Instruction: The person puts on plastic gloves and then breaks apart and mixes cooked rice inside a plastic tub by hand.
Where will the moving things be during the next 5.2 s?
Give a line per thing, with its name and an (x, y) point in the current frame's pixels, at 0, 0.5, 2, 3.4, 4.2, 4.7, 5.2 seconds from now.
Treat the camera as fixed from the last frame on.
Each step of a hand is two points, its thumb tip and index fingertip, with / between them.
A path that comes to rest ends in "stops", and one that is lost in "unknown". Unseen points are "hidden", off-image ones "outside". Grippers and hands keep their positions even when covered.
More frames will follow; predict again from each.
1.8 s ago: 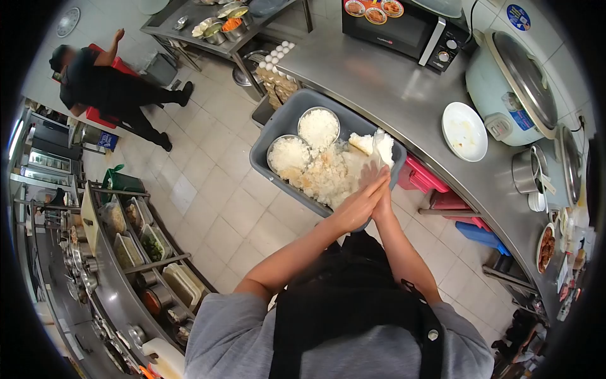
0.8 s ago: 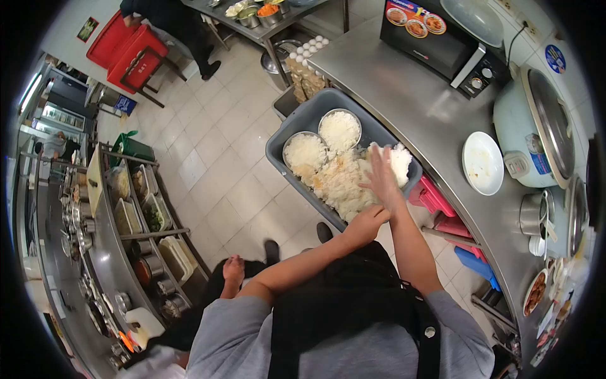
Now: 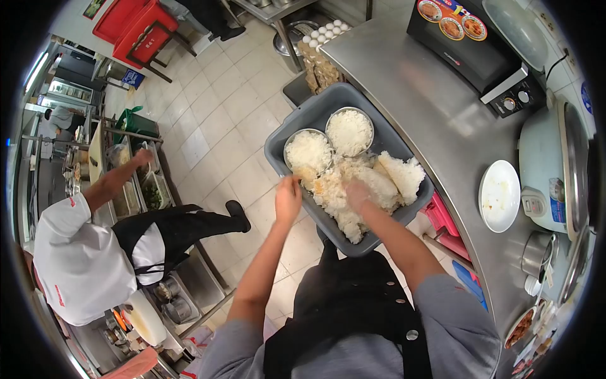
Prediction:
metal bowl of rice: (349, 132) (349, 132) (349, 132) (303, 149) stops
left hand: (295, 183)/(296, 178) (291, 149)/(290, 147) (287, 186)/(295, 188) stops
right hand: (348, 193)/(347, 183) (366, 207)/(372, 202) (332, 200)/(328, 191) (319, 171)/(319, 156) (344, 199)/(344, 185) (361, 200)/(374, 192) (357, 197)/(346, 187)

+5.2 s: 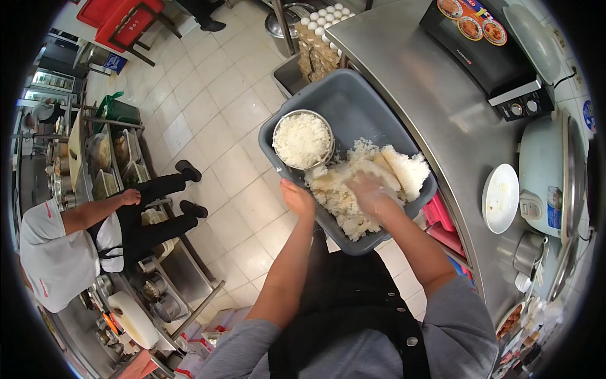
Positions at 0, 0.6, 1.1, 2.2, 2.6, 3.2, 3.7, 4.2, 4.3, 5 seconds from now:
left hand: (285, 179)/(289, 180) (285, 188)/(288, 180) (289, 184)/(290, 183) (290, 183)/(292, 184) (290, 183)/(289, 184) (327, 195)/(322, 172) (393, 240)/(394, 245) (450, 219)/(443, 216) (449, 220)/(443, 215) (352, 243)/(351, 230)
right hand: (362, 194)/(350, 183) (327, 174)/(336, 169) (322, 208)/(320, 193) (364, 202)/(365, 174) (371, 180)/(370, 186) (361, 196)/(358, 180) unknown

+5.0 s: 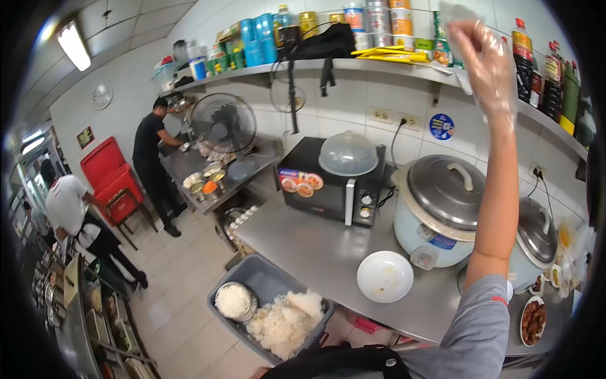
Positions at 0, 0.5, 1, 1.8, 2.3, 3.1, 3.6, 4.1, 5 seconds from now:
clear plastic glove: (458, 28) (266, 275) (258, 353) (281, 357) (283, 351) (279, 351) (267, 338) (268, 350) (283, 360)
left hand: (273, 353)/(275, 348) (243, 345)/(245, 334) (175, 243)/(163, 217) (199, 211)/(204, 214) (201, 231)/(212, 217) (202, 257)/(186, 223) (260, 378)/(263, 370) outside (273, 347)/(276, 325)
right hand: (459, 32)/(457, 30) (289, 274)/(292, 269) (282, 335)/(293, 333) (305, 333)/(313, 335) (295, 322)/(306, 323) (290, 327)/(298, 326) (289, 315)/(298, 318) (274, 326)/(284, 327) (283, 344)/(286, 341)

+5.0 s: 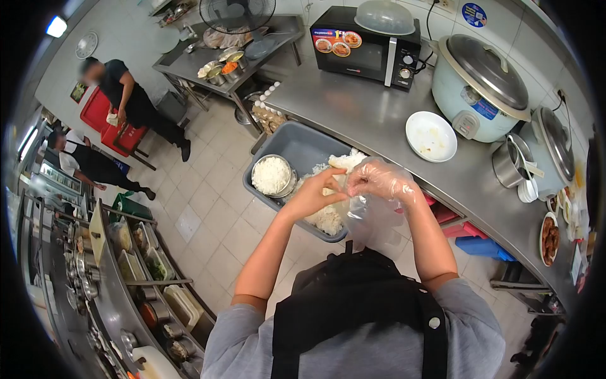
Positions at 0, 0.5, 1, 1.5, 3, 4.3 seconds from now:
clear plastic glove: (365, 210) (343, 197) (358, 205) (365, 194) (325, 212) (326, 201)
left hand: (345, 200)/(345, 172) (326, 187)/(325, 192) (341, 190)/(342, 189) (343, 197)/(343, 198) (308, 211)/(308, 203) (307, 205)/(314, 198)
right hand: (355, 195)/(357, 192) (344, 189)/(355, 181) (400, 175)/(399, 172) (465, 146)/(465, 132) (338, 209)/(336, 202) (315, 221)/(310, 213)

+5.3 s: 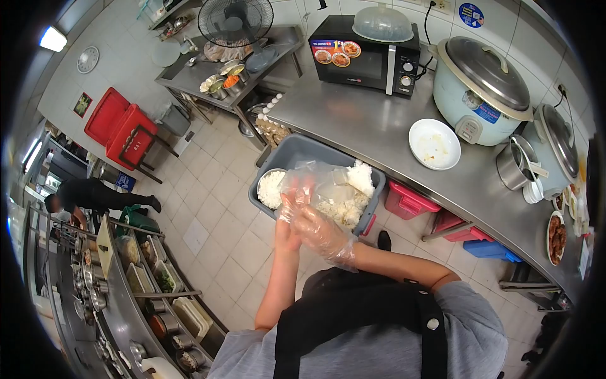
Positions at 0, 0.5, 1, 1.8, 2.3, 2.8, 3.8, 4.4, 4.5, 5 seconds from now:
clear plastic glove: (308, 187) (294, 183) (284, 180) (301, 187) (297, 177) (296, 184) (287, 193) hidden hidden hidden
left hand: (284, 195)/(300, 182) (265, 182)/(291, 162) (262, 171)/(284, 153) (286, 168)/(306, 155) (279, 158)/(299, 144) (276, 161)/(310, 146) (268, 171)/(292, 160) (302, 195)/(305, 190) (326, 207)/(315, 196) (349, 221)/(330, 205)
right hand: (302, 233)/(298, 227) (292, 237)/(291, 233) (284, 235)/(285, 230) (287, 242)/(288, 239) (283, 233)/(284, 230) (280, 244)/(273, 242) (284, 246)/(286, 249) (327, 217)/(321, 212) (341, 208)/(335, 198) (345, 215)/(329, 207)

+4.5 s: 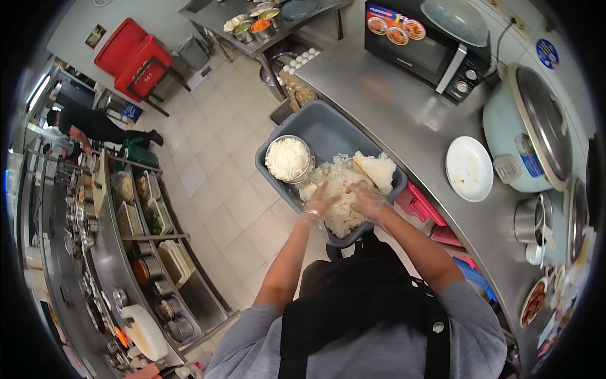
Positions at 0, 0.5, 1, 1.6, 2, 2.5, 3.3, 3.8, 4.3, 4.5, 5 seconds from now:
left hand: (337, 196)/(328, 178) (356, 214)/(341, 191) (343, 201)/(334, 189) (325, 178)/(322, 181) (326, 191)/(324, 195) (341, 197)/(326, 185) (348, 179)/(329, 161) (344, 172)/(329, 169) (333, 179)/(323, 179) (326, 195)/(322, 192) (318, 192)/(308, 186)
right hand: (353, 207)/(350, 193) (353, 206)/(339, 193) (341, 198)/(334, 182) (332, 189)/(342, 186) (348, 188)/(345, 182) (354, 189)/(350, 172) (347, 179)/(337, 166) (340, 177)/(334, 168) (341, 198)/(339, 191) (340, 198)/(333, 187) (336, 190)/(327, 180)

